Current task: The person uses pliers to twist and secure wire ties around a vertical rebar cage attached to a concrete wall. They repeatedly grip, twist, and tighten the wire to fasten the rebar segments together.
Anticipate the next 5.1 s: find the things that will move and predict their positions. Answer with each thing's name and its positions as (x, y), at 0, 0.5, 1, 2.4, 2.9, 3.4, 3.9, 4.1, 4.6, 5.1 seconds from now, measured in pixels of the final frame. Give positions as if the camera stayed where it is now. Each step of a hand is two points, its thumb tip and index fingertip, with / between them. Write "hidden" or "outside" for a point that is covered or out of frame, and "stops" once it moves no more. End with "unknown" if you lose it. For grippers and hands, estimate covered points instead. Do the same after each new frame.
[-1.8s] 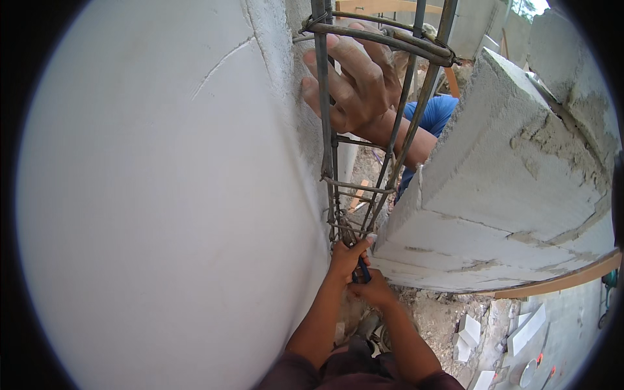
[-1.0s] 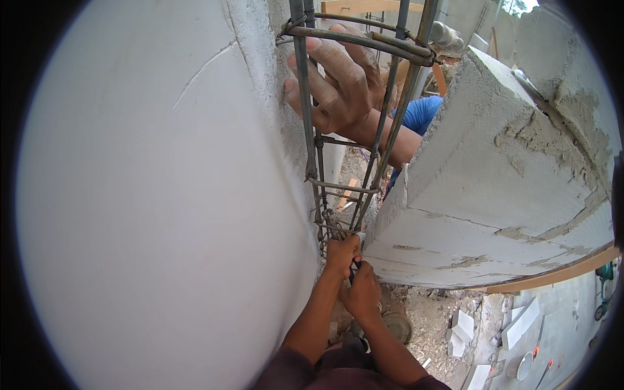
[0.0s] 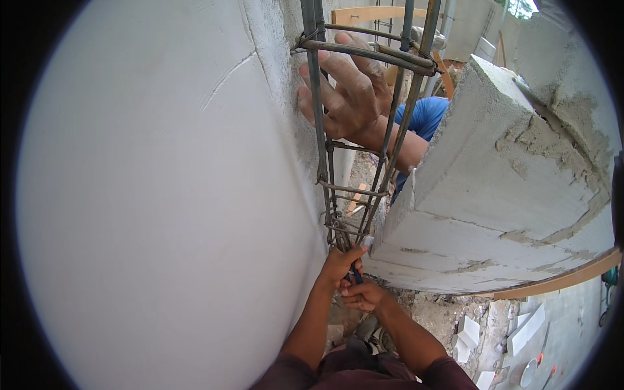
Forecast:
blue-handled pliers: (352, 263) (354, 262) (354, 267) (353, 269) (353, 263) (354, 265) (360, 271) stops
right hand: (344, 291)/(347, 286) (342, 290)/(347, 286) (344, 290)/(350, 281) (342, 298)/(358, 281) (352, 293)/(355, 284) (345, 293)/(348, 286) (358, 287)/(366, 281) (359, 283)/(358, 284) (365, 283)/(372, 278) (377, 279)/(376, 277)

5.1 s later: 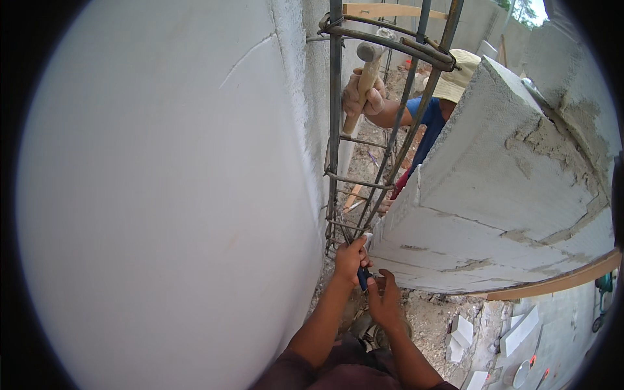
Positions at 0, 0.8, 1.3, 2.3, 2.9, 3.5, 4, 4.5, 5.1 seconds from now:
left hand: (364, 237)/(362, 246) (369, 235)/(365, 245) (366, 232)/(365, 239) (374, 235)/(372, 243) (373, 231)/(373, 242) (369, 238)/(367, 246) (344, 238)/(363, 245) (343, 244)/(350, 250) (335, 247)/(338, 252)
right hand: (376, 276)/(375, 274) (365, 280)/(379, 270) (379, 272)/(367, 279) (383, 265)/(364, 283) (376, 273)/(378, 270) (373, 275)/(376, 270) (370, 269)/(380, 254) (356, 279)/(361, 272) (360, 276)/(365, 278)

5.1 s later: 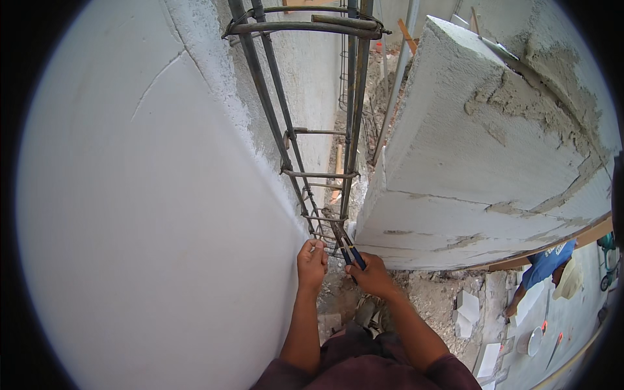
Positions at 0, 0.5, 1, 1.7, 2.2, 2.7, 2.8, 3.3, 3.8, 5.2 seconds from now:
blue-handled pliers: (346, 247) (341, 236) (340, 234) (328, 239) (339, 253) (343, 248) (342, 251) (349, 246) (357, 271) (403, 327)
short piece of tie wire: (314, 248) (314, 249) (315, 248) hidden hidden hidden hidden hidden hidden (322, 340)
left hand: (320, 241)/(324, 246) (321, 243)/(325, 248) (320, 243)/(323, 249) (325, 222)/(332, 228) (342, 225)/(342, 234) (345, 222)/(346, 235) (343, 223)/(341, 237) (351, 224)/(350, 232) (360, 259)/(357, 268) (335, 351)/(339, 354)
right hand: (349, 267)/(355, 269) (351, 253)/(356, 253) (346, 257)/(350, 242) (332, 266)/(333, 257) (344, 273)/(358, 253) (357, 259)/(341, 270) (358, 261)/(343, 270) (357, 266)/(363, 270) (375, 301)/(383, 287) (404, 339)/(402, 323)

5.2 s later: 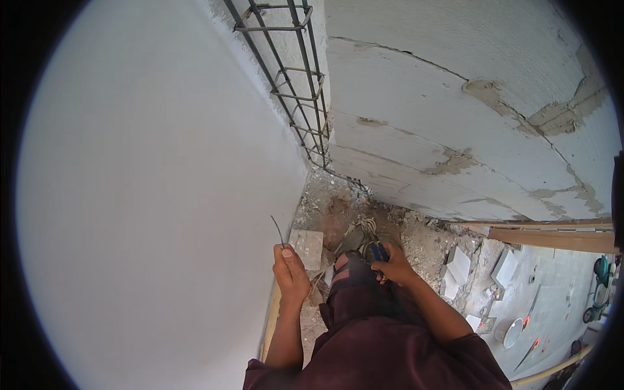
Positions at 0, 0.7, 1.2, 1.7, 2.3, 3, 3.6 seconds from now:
blue-handled pliers: (377, 252) (311, 250) hidden hidden (309, 253) stops
short piece of tie wire: (280, 234) hidden hidden (312, 227) (320, 238) hidden hidden
left hand: (290, 249)/(296, 256) (162, 358)/(162, 361) (194, 334)/(206, 340) (312, 249)/(323, 250) (321, 257)/(327, 259) (291, 259)/(287, 260) (334, 268)/(324, 261)
right hand: (375, 266)/(379, 249) (305, 265)/(317, 259) (286, 259)/(282, 256) (313, 240)/(306, 237) (319, 218)/(318, 220) (373, 268)/(375, 269) (423, 292)/(425, 293)

